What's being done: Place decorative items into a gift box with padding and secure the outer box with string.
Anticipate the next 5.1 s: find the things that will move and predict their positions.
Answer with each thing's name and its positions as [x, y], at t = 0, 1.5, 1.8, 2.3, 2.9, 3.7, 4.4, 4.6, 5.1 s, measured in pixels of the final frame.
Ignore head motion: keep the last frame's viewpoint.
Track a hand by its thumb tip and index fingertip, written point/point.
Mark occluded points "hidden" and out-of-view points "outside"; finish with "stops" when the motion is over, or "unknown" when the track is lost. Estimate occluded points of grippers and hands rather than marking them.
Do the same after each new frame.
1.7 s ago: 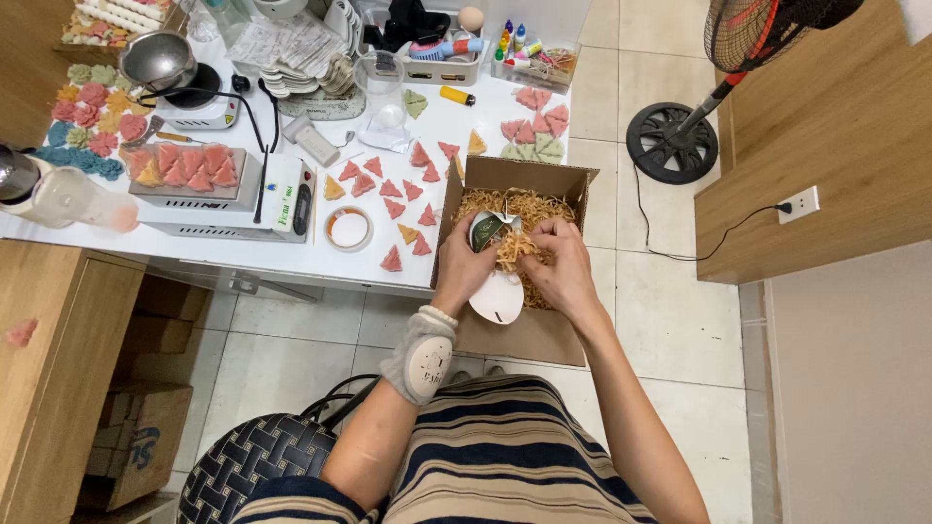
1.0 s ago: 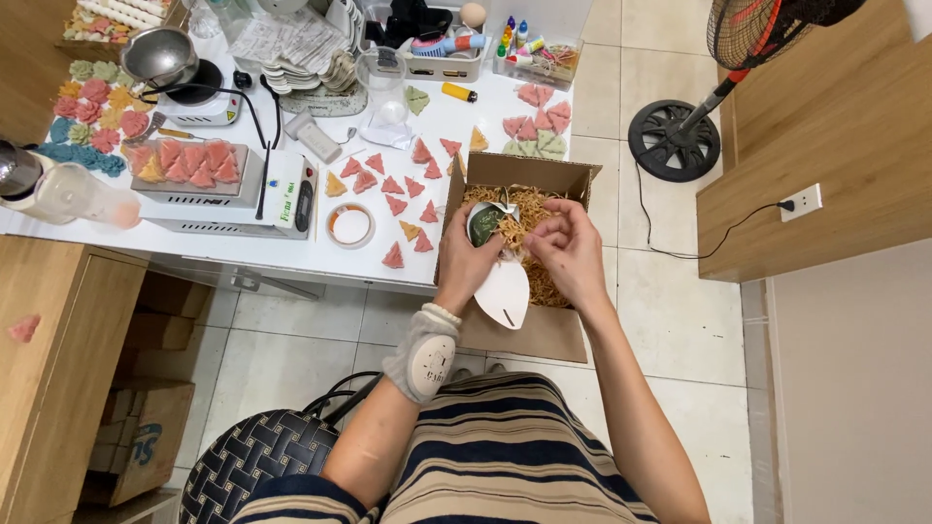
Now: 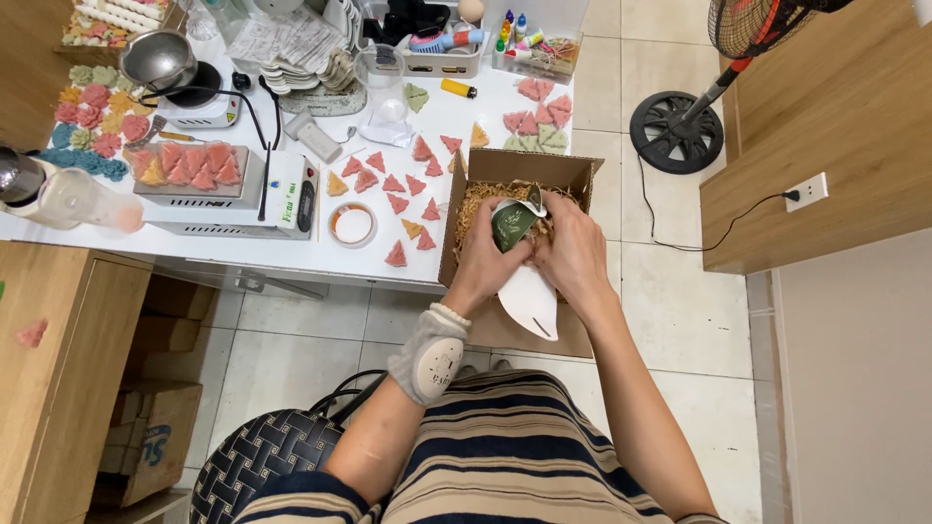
small leaf-patterned gift box: [515, 233] [504, 253] [518, 264] [495, 238] [524, 228] [482, 253] [490, 280] [465, 300] [418, 283]
tuft of shredded paper: [537, 233] [521, 247] [515, 241] [506, 233] hidden hidden hidden hidden hidden
left hand: [527, 242]/[505, 200] [478, 217]/[494, 214] [508, 234]/[517, 224] [455, 211]/[471, 203] [510, 231]/[518, 189] [462, 240]/[449, 209] [485, 284]/[457, 251] [460, 306]/[429, 278] [415, 286]/[388, 255]
right hand: [543, 237]/[544, 192] [537, 247]/[533, 229] [530, 265]/[532, 222] [544, 253]/[549, 211] [528, 247]/[526, 226] [489, 255]/[495, 248] [500, 278]/[504, 239] [474, 301]/[471, 262] [431, 282]/[432, 270]

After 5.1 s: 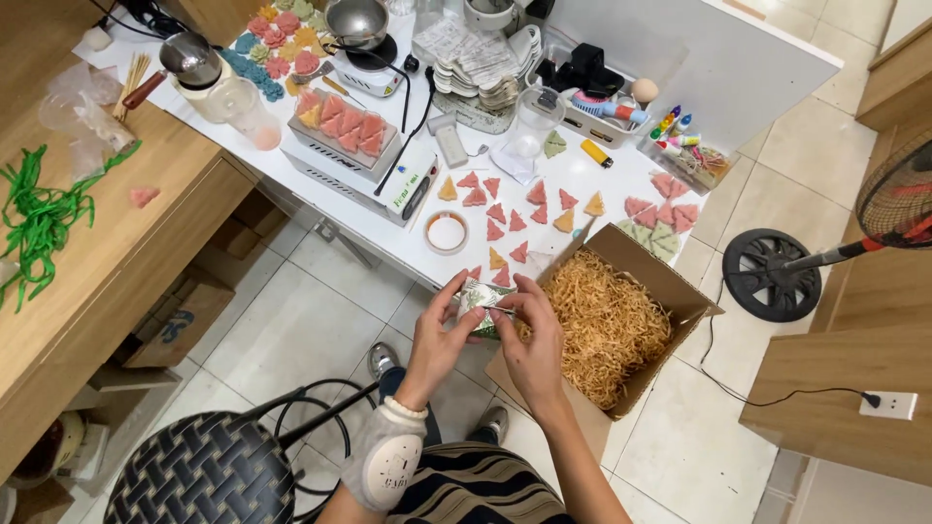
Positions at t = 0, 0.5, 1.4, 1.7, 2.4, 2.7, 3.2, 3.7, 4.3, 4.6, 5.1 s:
small leaf-patterned gift box: [484, 309] [373, 210] [78, 257] [17, 263] [3, 210] [37, 139] [93, 149] [191, 89] [426, 181] [485, 250] [535, 275]
green ribbon strand: hidden hidden [26, 130] [26, 130] outside [71, 84] outside [305, 87] [451, 267] [534, 403] [565, 403]
cardboard box of shredded paper: [607, 323] [607, 323] [607, 323] [607, 323] [607, 323] [607, 323] [607, 323] [607, 323] [607, 323] [607, 323] [582, 329]
tangle of green ribbons: [39, 218] [39, 218] [39, 218] [39, 218] [39, 218] [47, 228] [175, 177] stops
left hand: [480, 310]/[467, 269] [363, 213]/[359, 177] [78, 252]/[57, 265] [24, 259]/outside outside [24, 149]/[7, 136] [63, 154]/[65, 143] [170, 91]/[175, 72] [411, 164]/[434, 154] [476, 230]/[501, 223] [516, 253]/[540, 248]
right hand: [496, 314]/[502, 303] [377, 222]/[379, 216] [114, 185]/[109, 184] [138, 217]/[123, 224] outside [32, 26]/[31, 24] outside outside [472, 225]/[468, 223] [591, 417]/[584, 414] [641, 372]/[629, 374]

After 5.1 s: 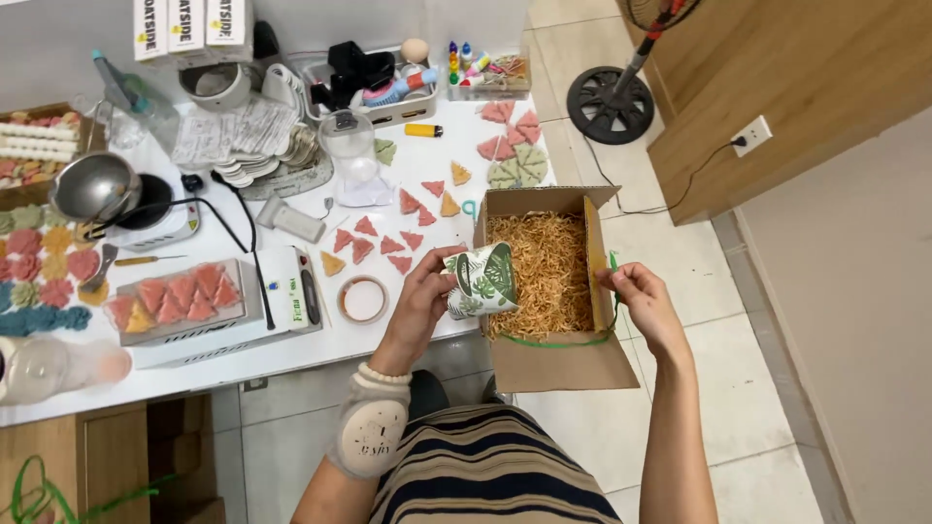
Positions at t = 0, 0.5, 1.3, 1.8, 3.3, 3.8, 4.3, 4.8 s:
small leaf-patterned gift box: [482, 279] [520, 275] [551, 267] [561, 266] [559, 259] [559, 248] [541, 264] [550, 276]
green ribbon strand: [582, 341] [580, 336] [553, 325] [560, 324] [564, 288] [564, 276] [555, 291] [557, 284]
cardboard box of shredded paper: [546, 277] [549, 279] [505, 275] stops
left hand: [451, 278]/[464, 253] [495, 277]/[497, 250] [543, 267]/[529, 237] [554, 266]/[556, 263] [544, 299]/[559, 291] [556, 290]/[563, 272] [550, 297]/[556, 286] [537, 306]/[524, 291]
right hand: [617, 270]/[609, 280] [601, 282]/[602, 282] [577, 276]/[578, 273] [567, 272]/[565, 268] [578, 282]/[569, 280] [567, 286]/[565, 282] [569, 284]/[560, 278] [600, 269]/[588, 267]

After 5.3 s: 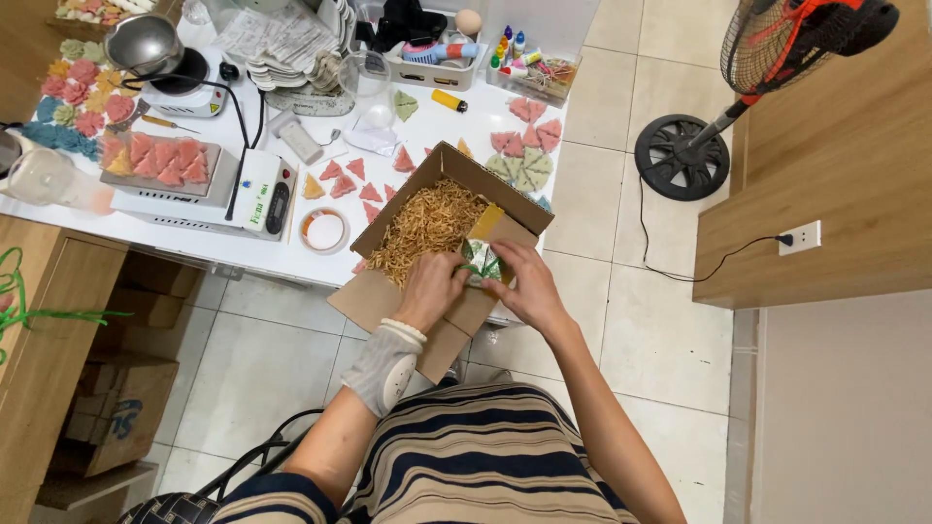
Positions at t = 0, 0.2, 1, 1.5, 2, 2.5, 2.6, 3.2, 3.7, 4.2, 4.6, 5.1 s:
small leaf-patterned gift box: [482, 259] [481, 260] [479, 253] [476, 259] [481, 250] [478, 243] [481, 243] [483, 244] [476, 242] stops
left hand: [467, 271]/[465, 267] [476, 278]/[473, 271] [474, 275]/[462, 268] [457, 278]/[446, 279] [490, 270]/[495, 265] [493, 274]/[496, 262] [490, 268]/[492, 269] [488, 263]/[489, 268] [481, 263]/[481, 262] [479, 272]/[473, 269] stops
right hand: [488, 282]/[498, 246] [494, 275]/[487, 238] [496, 266]/[496, 257] [489, 264]/[491, 259] [504, 269]/[512, 262] [492, 267]/[488, 260] [491, 266]/[484, 249] [495, 261]/[490, 260] [490, 268]/[489, 266] [490, 264]/[484, 256] stops

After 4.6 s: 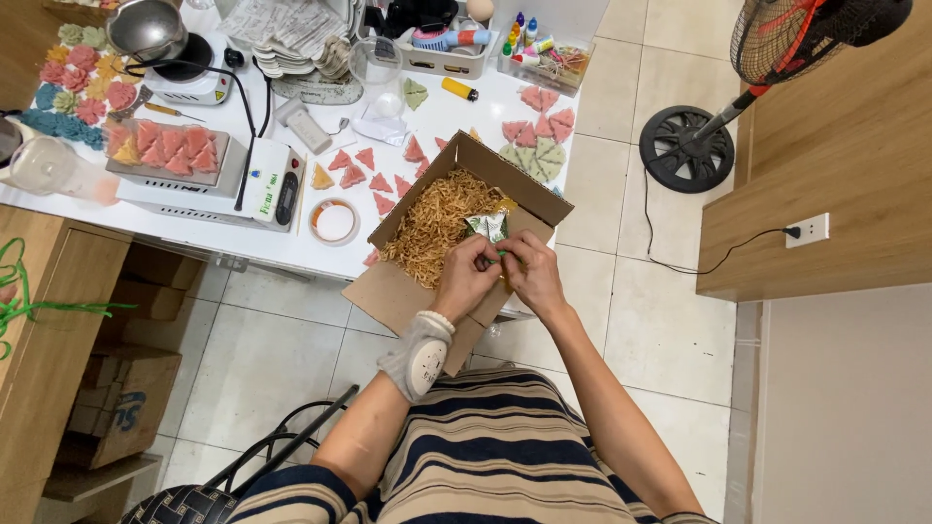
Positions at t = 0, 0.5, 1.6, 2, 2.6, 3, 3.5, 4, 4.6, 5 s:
small leaf-patterned gift box: [486, 229] [485, 231] [494, 247] [490, 247] [491, 249] [492, 249] [489, 244] [491, 250] [496, 247] [503, 247]
left hand: [497, 263]/[490, 261] [495, 268]/[491, 263] [479, 261]/[474, 258] [470, 259]/[464, 252] [494, 249]/[475, 250] [491, 248]/[473, 250] [488, 269]/[486, 261] [483, 267]/[477, 267] [500, 262]/[489, 229] [500, 265]/[492, 224]
right hand: [506, 253]/[498, 244] [503, 258]/[496, 247] [510, 247]/[514, 250] [524, 243]/[526, 246] [493, 266]/[502, 267] [488, 307]/[492, 304] [507, 270]/[509, 268] [515, 258]/[517, 257] [521, 270]/[528, 261] [534, 277]/[535, 264]

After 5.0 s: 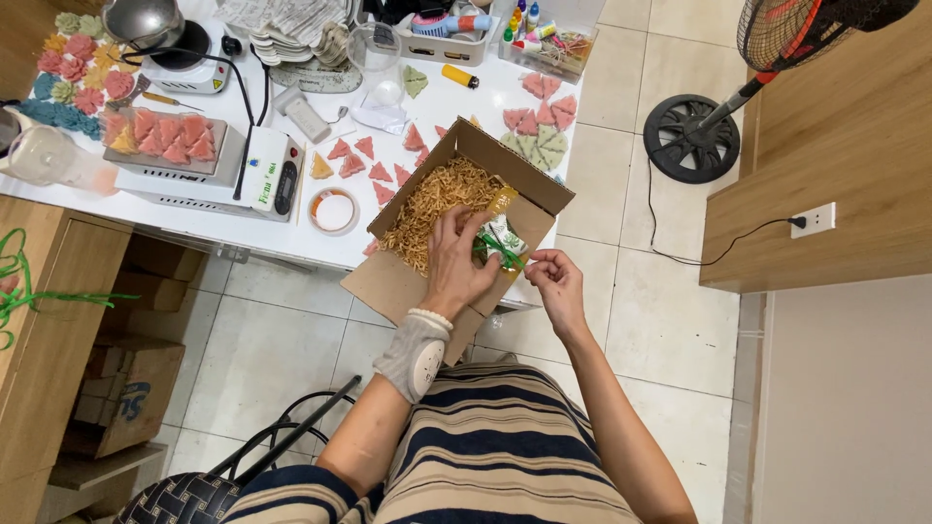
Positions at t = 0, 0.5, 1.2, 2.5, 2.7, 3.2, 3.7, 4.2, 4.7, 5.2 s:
small leaf-patterned gift box: [499, 240] [504, 237] [497, 240] [493, 243] [492, 241] [500, 245] [442, 243] [353, 128] [373, 121] [302, 92]
green ribbon strand: [504, 250] [510, 244] [505, 248] [498, 250] [495, 251] [510, 250] [451, 243] [356, 115] [374, 112] [302, 88]
left hand: [497, 258]/[489, 217] [503, 252]/[500, 239] [490, 261]/[485, 242] [474, 257]/[473, 228] [498, 256]/[480, 217] [516, 270]/[476, 211] [464, 298]/[390, 224] [317, 222]/[303, 192] [292, 205]/[299, 192] [321, 209]/[329, 195]
right hand: [532, 270]/[533, 257] [519, 277]/[522, 259] [532, 243]/[520, 230] [532, 249]/[527, 226] [517, 250]/[518, 236] [520, 259]/[527, 247] [469, 263]/[472, 242] [377, 153]/[384, 121] [398, 139]/[398, 119] [384, 156]/[388, 133]

